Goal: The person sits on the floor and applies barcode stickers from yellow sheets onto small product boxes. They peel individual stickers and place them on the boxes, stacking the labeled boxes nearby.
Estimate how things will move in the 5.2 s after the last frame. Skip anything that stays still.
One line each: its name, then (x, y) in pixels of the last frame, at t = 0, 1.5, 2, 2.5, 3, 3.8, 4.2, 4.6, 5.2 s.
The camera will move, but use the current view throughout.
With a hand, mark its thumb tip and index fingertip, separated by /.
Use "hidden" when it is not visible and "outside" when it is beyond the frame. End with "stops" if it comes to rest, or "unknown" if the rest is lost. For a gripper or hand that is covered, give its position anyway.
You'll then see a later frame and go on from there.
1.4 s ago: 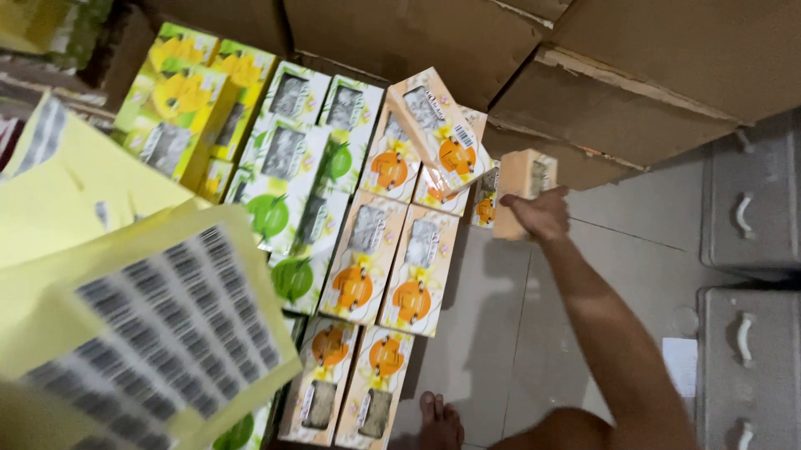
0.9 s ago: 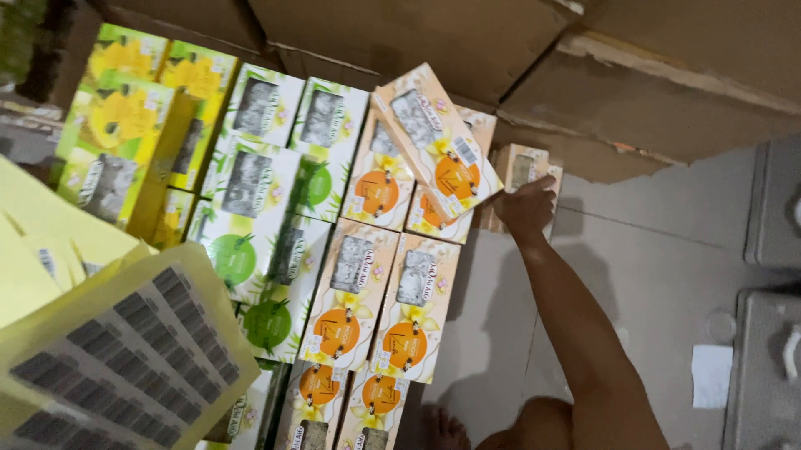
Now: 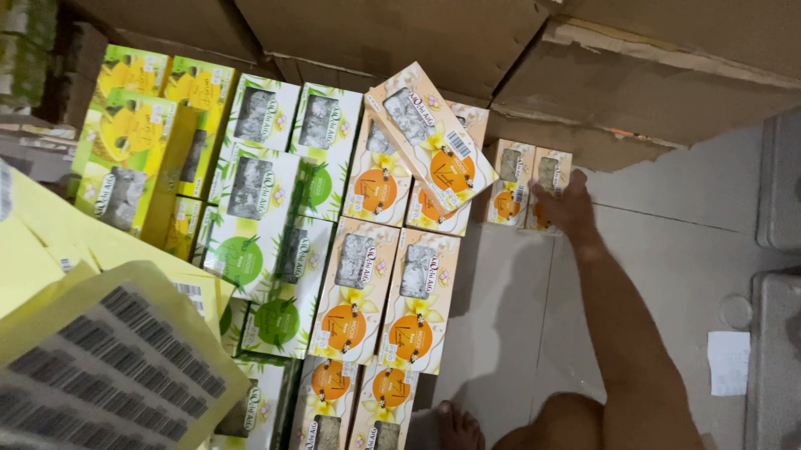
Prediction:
yellow barcode sticker sheet: (106, 369) (313, 300) (90, 446) (140, 446) (134, 420) outside outside outside outside
peach product box: (382, 410) (382, 410) (382, 410) (382, 410) (382, 410) (382, 410) (382, 410) (387, 405) (387, 438)
left hand: (442, 404)/(452, 404) outside outside/(188, 413) outside outside/(239, 420) outside/(95, 416) outside outside outside
right hand: (531, 189)/(564, 179) (424, 383)/(447, 334) outside outside outside (366, 436)/(344, 432) (344, 416)/(337, 396) (343, 376)/(342, 358) (399, 433)/outside

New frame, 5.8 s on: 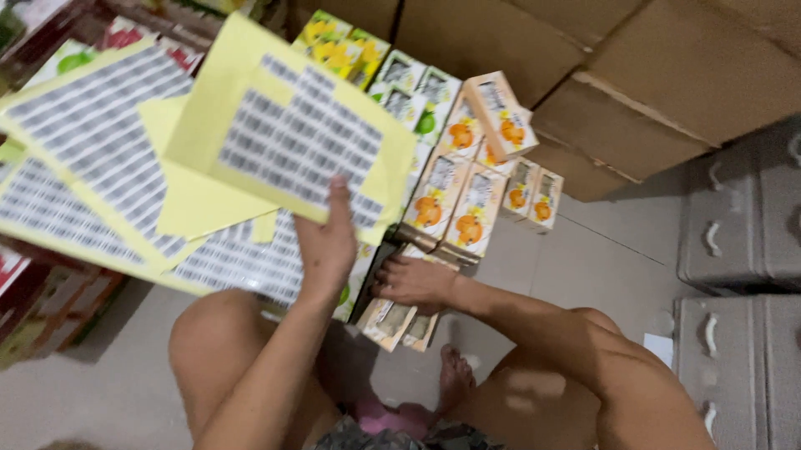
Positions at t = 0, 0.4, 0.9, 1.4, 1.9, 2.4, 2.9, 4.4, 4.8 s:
yellow barcode sticker sheet: (294, 135) (239, 129) (292, 151) (290, 156) (295, 148) (293, 153) (345, 152) (288, 145) (293, 138)
peach product box: (394, 304) (574, 177) (574, 193) (562, 188) (526, 181) stops
peach product box: (379, 319) (542, 181) (555, 203) (543, 197) (554, 198) (560, 178) (556, 194) stops
left hand: (340, 180)/(318, 173) (297, 169)/(269, 177) (327, 178)/(303, 185) (320, 184)/(288, 181) (330, 180)/(299, 176) (336, 190)/(309, 201) (386, 195)/(383, 214) (333, 193)/(348, 219) (344, 194)/(360, 218)
right hand: (419, 310)/(378, 292) (530, 234)/(576, 178) (550, 194)/(591, 196) (539, 188)/(576, 191) (513, 183)/(548, 174) (506, 195)/(555, 177) (490, 178)/(491, 171) (427, 289)/(430, 289) (419, 281)/(430, 276)

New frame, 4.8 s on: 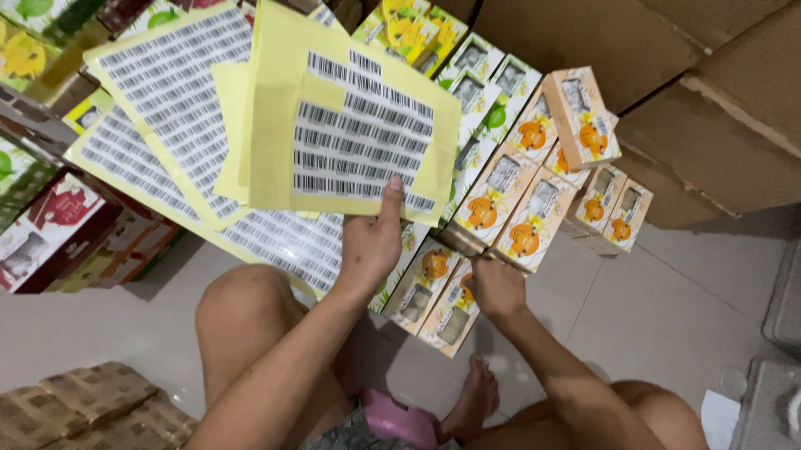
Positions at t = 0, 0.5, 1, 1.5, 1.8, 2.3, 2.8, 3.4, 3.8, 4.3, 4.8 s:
yellow barcode sticker sheet: (354, 121) (393, 177) (395, 190) (300, 138) (314, 139) (302, 143) (311, 150) (259, 148) (320, 154) (344, 153) (365, 160)
peach product box: (453, 310) (453, 310) (453, 310) (453, 310) (453, 310) (457, 319) (431, 314) (415, 317) (731, 199) (651, 207) (637, 199)
peach product box: (422, 286) (422, 286) (422, 286) (422, 286) (422, 286) (422, 286) (422, 286) (402, 330) (680, 199) (628, 209) hidden
left hand: (398, 188)/(410, 215) (452, 205)/(448, 219) (447, 219)/(440, 269) (375, 175)/(397, 212) (378, 180)/(396, 218) (373, 179)/(371, 241) (379, 183)/(376, 249) (343, 176)/(330, 176) (384, 192)/(361, 187) (387, 191)/(378, 216) (411, 201)/(405, 234)
right hand: (460, 287)/(472, 284) (477, 229)/(494, 209) (478, 230)/(484, 221) (448, 286)/(448, 285) (437, 278)/(439, 277) (465, 360)/(448, 298) (448, 297)/(424, 294) (447, 330)/(418, 296) (666, 214)/(739, 181) (626, 203)/(683, 208) (618, 186)/(668, 190)

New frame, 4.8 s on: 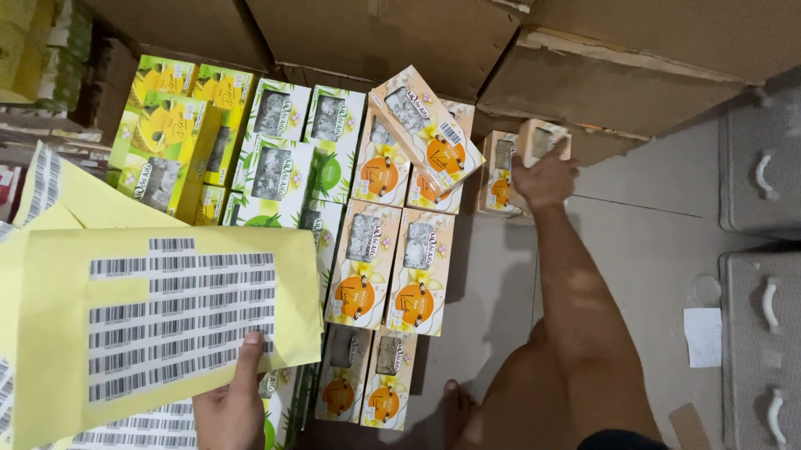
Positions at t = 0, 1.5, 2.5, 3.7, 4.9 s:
yellow barcode sticker sheet: (169, 325) (274, 399) outside outside outside
peach product box: (543, 156) (488, 218) stops
white barcode sticker: hidden hidden outside (318, 415) (421, 395)
white barcode sticker: hidden hidden hidden outside (395, 383)
left hand: (254, 337)/(267, 372) outside outside/(333, 445) outside/(322, 413) outside/(21, 445)
right hand: (514, 157)/(567, 141) (364, 414)/(365, 359) outside/(332, 449) (343, 448)/(324, 444) (401, 394)/(426, 407)

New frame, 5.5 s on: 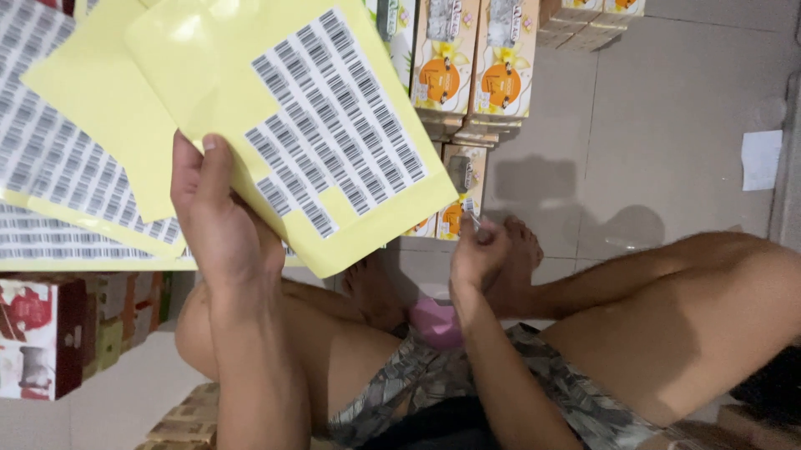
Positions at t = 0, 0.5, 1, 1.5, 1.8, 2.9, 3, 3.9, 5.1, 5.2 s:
yellow barcode sticker sheet: (300, 125) (320, 129) (342, 125) (337, 123) (319, 130) (333, 150) (332, 152) (352, 167) (403, 123) (401, 120)
peach product box: (462, 194) (462, 194) (462, 194) (465, 187) (478, 194) (462, 204) (462, 218) (666, 113) outside outside
peach product box: (423, 225) (423, 225) (423, 225) (423, 225) (423, 225) hidden hidden (618, 125) outside outside
left hand: (220, 134)/(223, 117) (235, 134)/(230, 99) (260, 130)/(260, 99) (253, 135)/(252, 104) (237, 144)/(236, 113) (254, 150)/(266, 125) (252, 154)/(265, 129) (285, 153)/(299, 150) (346, 113)/(352, 97) (346, 109)/(358, 99)
right hand: (466, 216)/(478, 225) (433, 200)/(439, 206) (433, 205)/(429, 207) (438, 207)/(452, 202) (457, 212)/(498, 176) (445, 220)/(447, 229) (461, 221)/(466, 226) (634, 137)/(624, 67) outside outside

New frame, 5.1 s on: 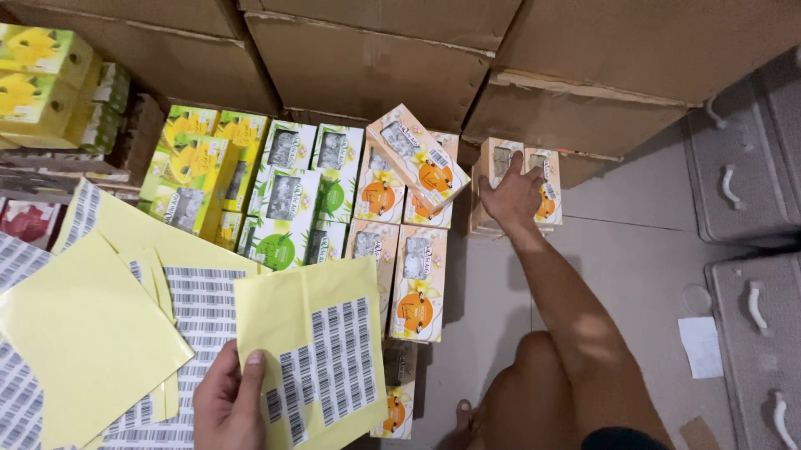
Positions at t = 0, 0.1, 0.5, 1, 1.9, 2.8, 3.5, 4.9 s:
yellow barcode sticker sheet: (313, 356) (310, 355) (328, 359) (401, 445) (249, 384) (246, 394) (234, 369) (145, 377)
peach product box: (501, 175) (501, 180) (504, 183) (501, 201) stops
white barcode sticker: hidden hidden hidden hidden hidden (317, 435) (322, 359) (434, 400)
left hand: (256, 354)/(268, 332) (255, 351)/(272, 336) (268, 348)/(285, 344) (341, 413)/(365, 398) outside/(300, 405) outside/(295, 434) (271, 420)/(309, 406) (144, 433)/(166, 374)
right hand: (484, 178)/(522, 156) (482, 178)/(523, 157) (480, 176)/(522, 155) (421, 359)/(427, 355) (351, 411)/(360, 392) (334, 428)/(336, 437) (311, 433)/(345, 372) (414, 430)/(441, 413)

